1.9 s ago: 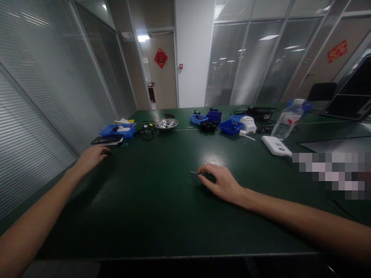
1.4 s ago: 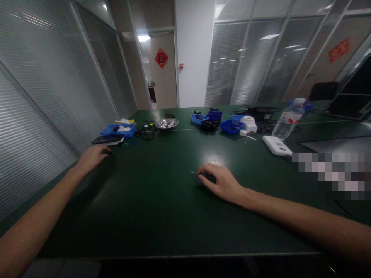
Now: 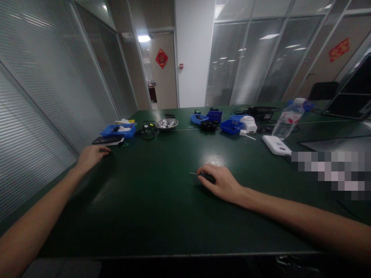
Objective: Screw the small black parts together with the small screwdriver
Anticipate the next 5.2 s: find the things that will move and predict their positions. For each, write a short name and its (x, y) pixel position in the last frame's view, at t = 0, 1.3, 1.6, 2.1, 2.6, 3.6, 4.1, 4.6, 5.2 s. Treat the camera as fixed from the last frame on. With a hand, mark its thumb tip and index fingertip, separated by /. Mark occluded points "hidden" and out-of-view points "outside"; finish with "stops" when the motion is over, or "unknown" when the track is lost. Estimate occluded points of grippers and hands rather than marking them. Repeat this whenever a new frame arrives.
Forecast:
small black-handled screwdriver: (205, 176) (205, 178) (205, 178) (205, 178) (205, 178) (203, 182) (202, 182) (201, 183) (201, 186)
small black part: (107, 153) (108, 153) (108, 152) (120, 149) (180, 182) (179, 179) (179, 179) (181, 181) (183, 185)
left hand: (108, 153)/(109, 151) (107, 152)/(108, 152) (108, 153)/(108, 152) (125, 151)/(124, 149) (185, 189)/(186, 183) (183, 181)/(185, 178) (183, 181)/(185, 179) (186, 185)/(188, 182) (188, 192)/(190, 187)
right hand: (201, 179)/(199, 176) (201, 180)/(198, 177) (201, 180)/(198, 177) (201, 180)/(198, 176) (201, 180)/(198, 175) (201, 185)/(197, 179) (200, 186)/(197, 179) (199, 188)/(195, 182) (199, 191)/(195, 185)

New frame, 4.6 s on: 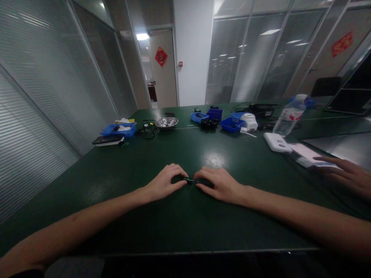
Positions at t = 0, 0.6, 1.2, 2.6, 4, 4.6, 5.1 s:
small black part: (181, 180) (183, 184) (183, 184) (181, 182) (139, 143) hidden hidden
left hand: (186, 183)/(188, 180) (188, 190)/(190, 185) (188, 190)/(190, 183) (185, 185)/(189, 180) (141, 146)/(144, 142) (125, 147)/(127, 144) (125, 146)/(127, 144)
right hand: (200, 186)/(196, 180) (200, 189)/(195, 183) (202, 178)/(199, 172) stops

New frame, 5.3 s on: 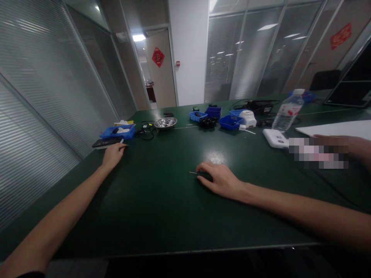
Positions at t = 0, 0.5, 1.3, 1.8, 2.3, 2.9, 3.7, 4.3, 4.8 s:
left hand: (124, 148)/(127, 146) (124, 148)/(127, 146) (124, 148)/(125, 143) (124, 148)/(125, 145) (124, 148)/(126, 147) (125, 148)/(125, 147) (131, 148)/(129, 148) stops

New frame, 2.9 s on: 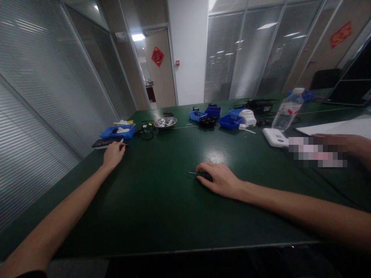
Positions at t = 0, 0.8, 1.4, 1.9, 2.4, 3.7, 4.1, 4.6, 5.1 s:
small black-handled screwdriver: (203, 175) (203, 175) (203, 175) (203, 175) (203, 175) (201, 180) (200, 183) (201, 179) (203, 174)
small black part: hidden (125, 147) (126, 148) (125, 148) (130, 150) (179, 179) (181, 182) stops
left hand: (125, 148)/(125, 147) (131, 148)/(129, 148) (132, 149)/(129, 148) (132, 149)/(130, 147) (138, 148)/(136, 149) (184, 184)/(187, 180) (186, 187)/(188, 182) (187, 189)/(192, 179) (186, 189)/(189, 185)
right hand: (201, 179)/(197, 172) (200, 179)/(198, 173) (200, 179)/(198, 173) (200, 179)/(197, 173) (200, 179)/(197, 173) (199, 185)/(195, 179) (198, 189)/(194, 183) (198, 185)/(193, 178) (200, 177)/(198, 172)

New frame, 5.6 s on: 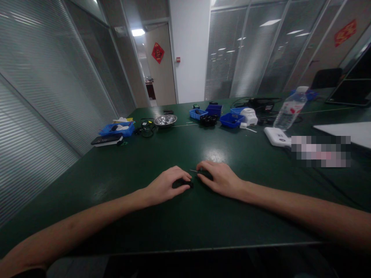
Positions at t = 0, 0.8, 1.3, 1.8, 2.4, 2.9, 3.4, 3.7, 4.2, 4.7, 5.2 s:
small black part: (183, 183) (130, 145) (124, 143) hidden hidden hidden hidden hidden hidden hidden hidden
small black part: hidden hidden hidden hidden hidden hidden hidden (129, 147) (179, 179) stops
left hand: (188, 189)/(191, 185) (132, 148)/(133, 145) (124, 148)/(127, 143) (125, 146)/(127, 145) stops

